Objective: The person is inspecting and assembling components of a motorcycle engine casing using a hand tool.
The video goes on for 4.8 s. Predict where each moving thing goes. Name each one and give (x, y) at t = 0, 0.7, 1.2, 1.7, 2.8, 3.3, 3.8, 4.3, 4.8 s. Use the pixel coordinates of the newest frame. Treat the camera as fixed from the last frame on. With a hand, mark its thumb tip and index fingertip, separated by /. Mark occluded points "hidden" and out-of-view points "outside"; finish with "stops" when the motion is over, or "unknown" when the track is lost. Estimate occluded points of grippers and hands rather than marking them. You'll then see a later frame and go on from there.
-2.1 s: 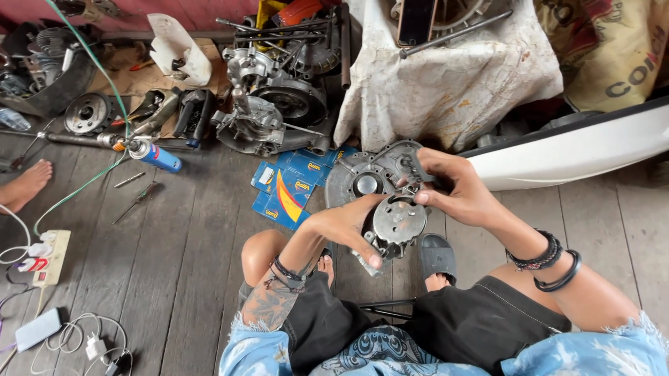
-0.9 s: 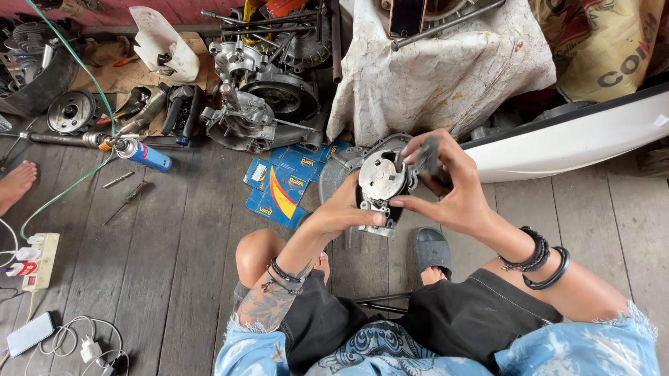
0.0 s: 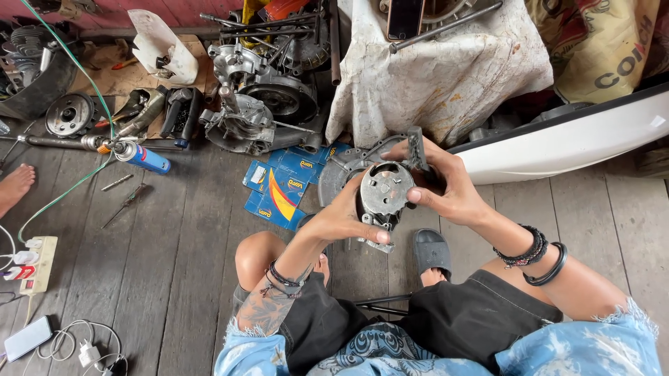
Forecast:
gray metal gear selector housing with notched disc: (384, 201) (390, 212) (386, 194) (385, 211) (386, 204) (388, 201) (388, 203) (385, 207) (384, 208)
black-handled wire brush: (423, 167) (429, 167) (434, 176) (441, 162) (430, 169) (419, 176) stops
left hand: (389, 240)/(400, 171) (364, 170)/(395, 168) (352, 157)/(379, 145) (357, 174)/(383, 170) (345, 173)/(382, 160) (347, 173)/(382, 160) (358, 180)/(374, 162) (371, 179)/(390, 157) (375, 175)/(396, 153)
right hand: (409, 192)/(387, 156) (417, 174)/(390, 156) (397, 215)/(418, 164) (418, 188)/(400, 157) (408, 216)/(398, 147) (400, 225)/(398, 147) (419, 184)/(393, 136) (399, 235)/(398, 140) (404, 237)/(400, 132)

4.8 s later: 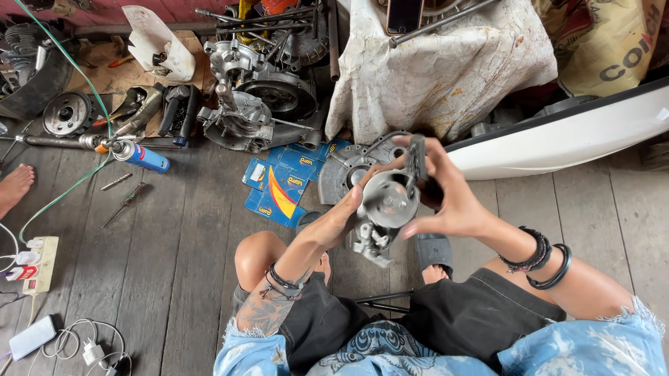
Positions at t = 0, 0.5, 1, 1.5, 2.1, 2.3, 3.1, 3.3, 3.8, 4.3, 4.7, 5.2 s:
gray metal gear selector housing with notched disc: (385, 210) (385, 212) (386, 201) (385, 211) (378, 180) (378, 178) (375, 190) (374, 192) (371, 189) (374, 196) (365, 165) (371, 178)
black-handled wire brush: (422, 174) (426, 174) (424, 171) (430, 170) (438, 154) (429, 175) (426, 194) (431, 189) (431, 191) (449, 157) (418, 165) (424, 162)
left hand: (374, 178)/(396, 152) (371, 175)/(395, 152) (369, 176)/(390, 149) (396, 205)/(395, 149) (344, 174)/(367, 136) (360, 189)/(361, 134) (337, 200)/(372, 166) (323, 192)/(369, 169) (323, 180)/(365, 169) (321, 181)/(364, 171) (314, 163)/(348, 140) (352, 150)/(352, 133)
right hand: (405, 240)/(401, 131) (418, 187)/(404, 123) (408, 207)/(398, 120) (415, 173)/(412, 120) (448, 164)/(437, 128) (421, 174)/(419, 154) (401, 198)/(396, 195) (405, 189)/(398, 184) (403, 192)/(399, 193) (433, 154)/(433, 136) (393, 175)/(394, 154) (392, 177)/(400, 146)

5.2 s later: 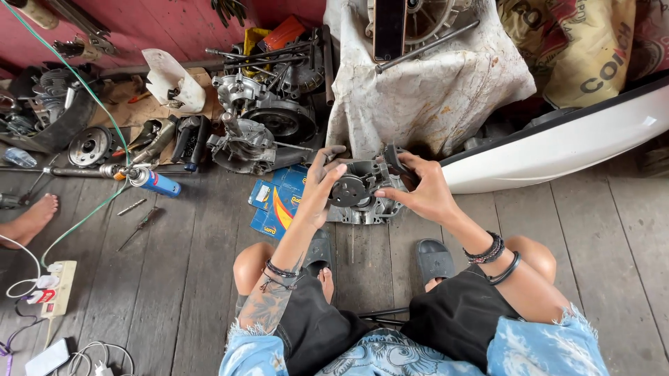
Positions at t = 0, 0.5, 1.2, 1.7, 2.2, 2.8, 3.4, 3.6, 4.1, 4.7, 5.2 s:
gray metal gear selector housing with notched disc: (358, 190) (371, 181) (359, 158) (351, 158) (351, 157) (349, 154) (345, 157) (347, 160) (352, 169) (359, 176) (354, 167)
black-handled wire brush: (402, 172) (417, 141) (402, 161) (389, 180) (399, 172) (402, 173) (403, 168) (387, 186) (383, 164) (423, 133) (397, 165)
left hand: (339, 166)/(341, 151) (369, 163)/(361, 149) (345, 140)/(338, 137) (359, 153)/(351, 141) (353, 147)/(352, 133) (354, 149)/(352, 131) (353, 153)/(351, 134) (358, 156)/(355, 137) (362, 158)/(361, 146) (361, 165)/(363, 144) (356, 153)/(347, 143)
right hand: (375, 187)/(381, 159) (390, 148)/(394, 134) (389, 157)/(393, 153) (368, 181)/(376, 179) (382, 167)/(389, 168) (382, 171)/(389, 168) (383, 166)/(395, 168) (369, 188)/(381, 187) (373, 175)/(382, 168) (405, 133)/(413, 131) (380, 163)/(385, 170)

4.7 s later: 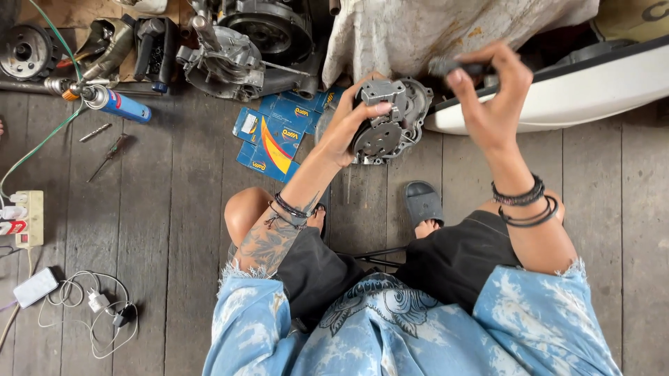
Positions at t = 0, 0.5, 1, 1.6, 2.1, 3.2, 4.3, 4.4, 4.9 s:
gray metal gear selector housing with notched disc: (379, 120) (374, 108) (352, 94) (361, 97) (364, 87) (359, 86) (355, 55) (354, 57) (342, 58)
black-handled wire brush: (475, 69) (428, 109) (419, 117) (416, 128) (415, 126) (397, 134) (428, 111) (431, 113) (416, 105)
left hand: (386, 107)/(386, 77) (380, 90)/(366, 74) (366, 83)/(358, 83) (372, 85)/(360, 80) (347, 59)/(355, 70) (334, 54)/(363, 71) (329, 57)/(353, 50) (339, 66)/(340, 49) (349, 76)/(313, 44)
right hand: (451, 67)/(460, 64) (408, 104)/(412, 113) (397, 110)/(405, 110) (388, 119)/(399, 123) (396, 122)/(400, 125) (380, 130)/(384, 128) (410, 111)/(409, 104) (415, 107)/(416, 101) (402, 103)/(408, 104)

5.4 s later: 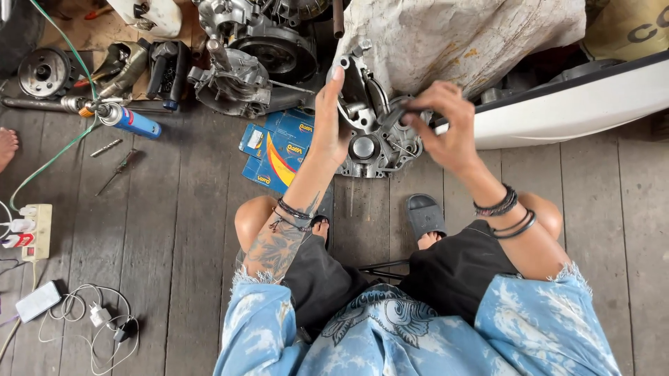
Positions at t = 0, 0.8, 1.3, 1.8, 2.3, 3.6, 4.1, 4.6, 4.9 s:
gray metal gear selector housing with notched disc: (359, 93) (344, 99) (336, 97) (344, 99) (350, 109) (367, 112) (387, 115) stops
black-handled wire brush: (413, 111) (399, 147) (398, 138) (402, 128) (399, 135) (410, 142) (417, 145) (416, 151) (416, 153)
left hand: (341, 71)/(346, 76) (317, 71)/(346, 73) (304, 67)/(333, 62) (320, 71)/(339, 68) (336, 88)/(346, 84) (352, 79)/(370, 85) (379, 88)/(390, 89) (368, 81)/(386, 86) (376, 86)/(388, 95)
right hand: (403, 112)/(406, 110) (380, 145)/(386, 146) (385, 137)/(391, 134) (395, 126)/(400, 123) (388, 134)/(396, 131) (390, 141)/(393, 148) (392, 131)/(395, 144) stops

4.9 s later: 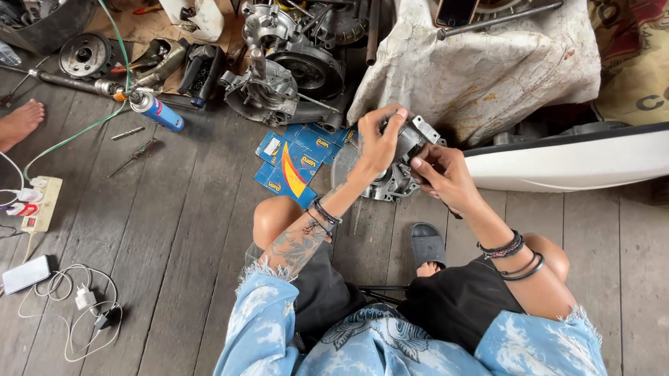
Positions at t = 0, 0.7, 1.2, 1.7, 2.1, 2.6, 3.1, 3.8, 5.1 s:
gray metal gear selector housing with notched disc: (413, 141) (364, 116) (380, 124) (397, 134) (400, 136) (398, 134) (391, 129) stops
black-handled wire brush: (434, 178) (461, 150) (476, 186) (440, 184) (438, 182) (439, 187) (439, 191) (426, 190) (439, 183)
left hand: (406, 111)/(416, 120) (344, 77)/(380, 90) (357, 84)/(389, 99) (384, 97)/(405, 103) (387, 101)/(401, 101) (383, 96)/(397, 107) (369, 94)/(390, 106) (374, 91)/(381, 97) (384, 91)/(394, 106)
right hand: (414, 157)/(416, 170) (470, 147)/(460, 149) (462, 194)/(441, 172) (424, 176)/(408, 166) (429, 168)/(405, 162) (429, 172)/(403, 172) (435, 179)/(410, 176) (425, 181)/(403, 174) (431, 169)/(407, 169)

